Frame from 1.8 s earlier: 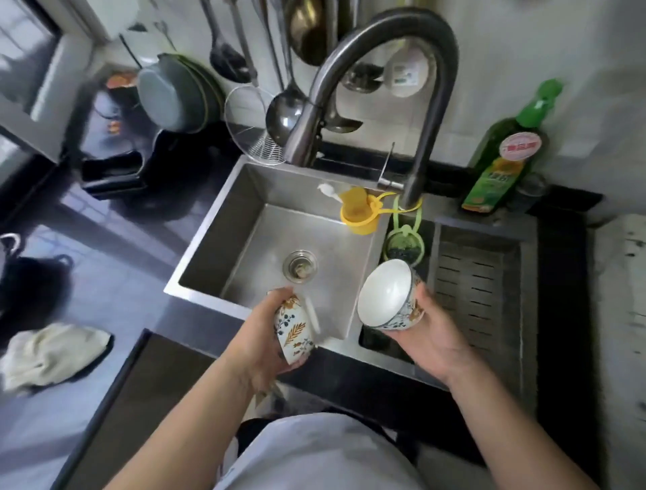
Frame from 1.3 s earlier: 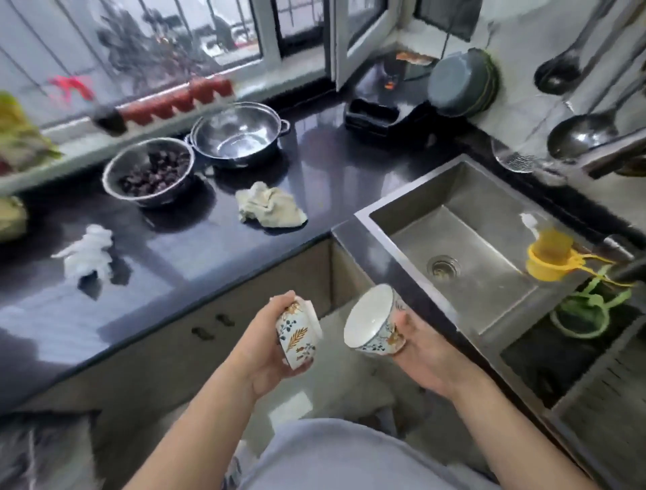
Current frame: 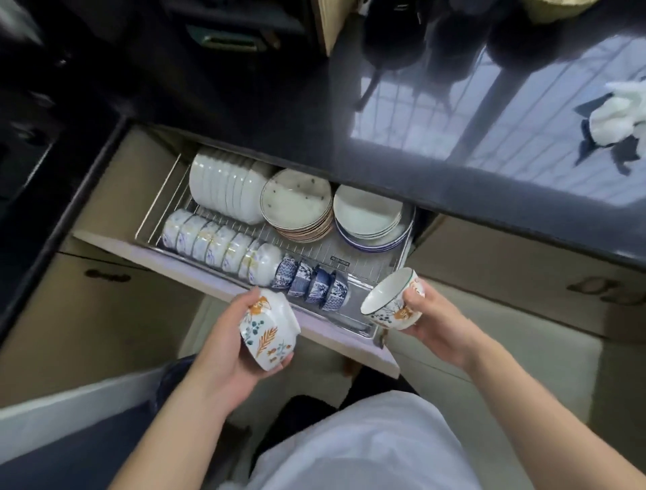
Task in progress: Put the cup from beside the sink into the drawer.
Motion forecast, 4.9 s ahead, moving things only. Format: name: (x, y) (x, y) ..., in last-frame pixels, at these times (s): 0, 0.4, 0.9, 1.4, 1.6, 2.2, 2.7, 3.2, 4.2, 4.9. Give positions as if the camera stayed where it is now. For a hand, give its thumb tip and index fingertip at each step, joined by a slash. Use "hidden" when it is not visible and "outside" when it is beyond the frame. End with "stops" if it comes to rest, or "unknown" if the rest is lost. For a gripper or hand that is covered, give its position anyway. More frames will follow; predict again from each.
white cup with leaf pattern: (394, 299) (355, 276) (339, 287) hidden hidden hidden hidden hidden (340, 285) (348, 280)
white cup with leaf pattern: (268, 328) (282, 266) (274, 268) (272, 270) (273, 270) (324, 294) (352, 293) (344, 294) (360, 281) (427, 308)
left hand: (266, 291)/(284, 304) (288, 240)/(293, 247) (285, 249)/(287, 249) (282, 251)/(285, 251) (284, 251)/(287, 251) (338, 264)/(346, 266) (347, 306)/(357, 270) (336, 308)/(351, 271) (335, 308)/(353, 270) (343, 309)/(348, 268)
right hand: (398, 296)/(384, 290) (341, 294)/(362, 258) (330, 311)/(349, 270) (338, 311)/(345, 275) (332, 308)/(352, 270) (306, 309)/(331, 261) (349, 313)/(362, 273) (335, 306)/(356, 271) (342, 299)/(366, 258) (413, 306)/(449, 305)

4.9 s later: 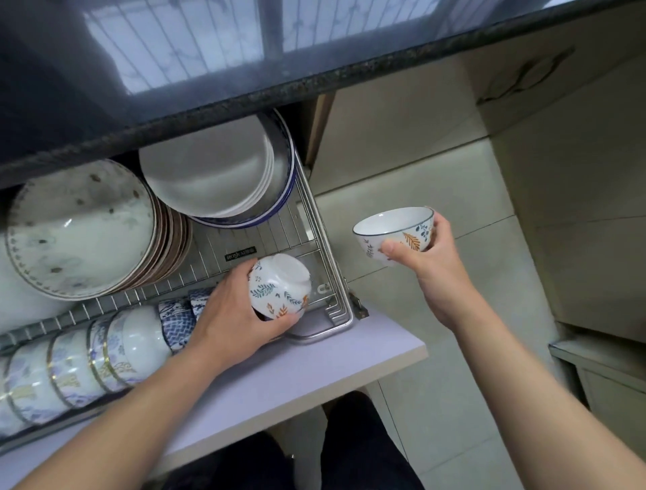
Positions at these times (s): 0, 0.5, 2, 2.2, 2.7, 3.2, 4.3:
white cup with leaf pattern: (280, 286) (308, 276) hidden hidden (251, 301) stops
white cup with leaf pattern: (395, 235) (393, 239) (293, 283) (263, 302) (325, 263) (254, 297) (291, 279)
blue patterned cup: hidden hidden (240, 309) (222, 324) (145, 343) outside outside
left hand: (301, 320)/(263, 260) (311, 318)/(291, 248) (264, 331)/(252, 270) (268, 329)/(248, 265) (255, 340)/(231, 268) (128, 400)/(47, 349) (231, 382)/(187, 280)
right hand: (382, 248)/(412, 211) (381, 253)/(413, 212) (278, 337)/(270, 239) (272, 329)/(234, 265) (306, 318)/(304, 221) (257, 313)/(235, 271) (223, 398)/(153, 309)

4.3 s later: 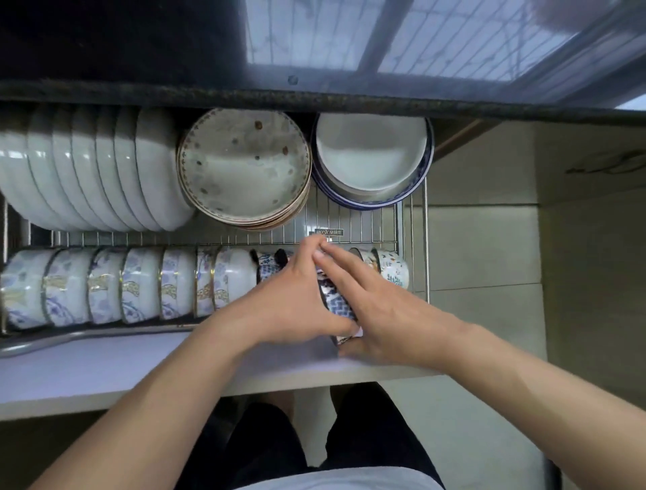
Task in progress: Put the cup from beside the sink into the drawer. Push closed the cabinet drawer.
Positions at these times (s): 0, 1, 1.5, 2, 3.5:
blue patterned cup: hidden (345, 268) (385, 301) (466, 369) (466, 369)
cabinet drawer with wire dish rack: (220, 248) (220, 248) (220, 248) (232, 248) (210, 193)
left hand: (359, 330)/(334, 235) (310, 299)/(308, 242) (331, 295)/(325, 240) (219, 346)/(224, 322) (197, 297)/(180, 265)
right hand: (337, 344)/(316, 247) (331, 306)/(331, 243) (338, 301)/(344, 234) (383, 309)/(389, 292) (441, 299)/(427, 276)

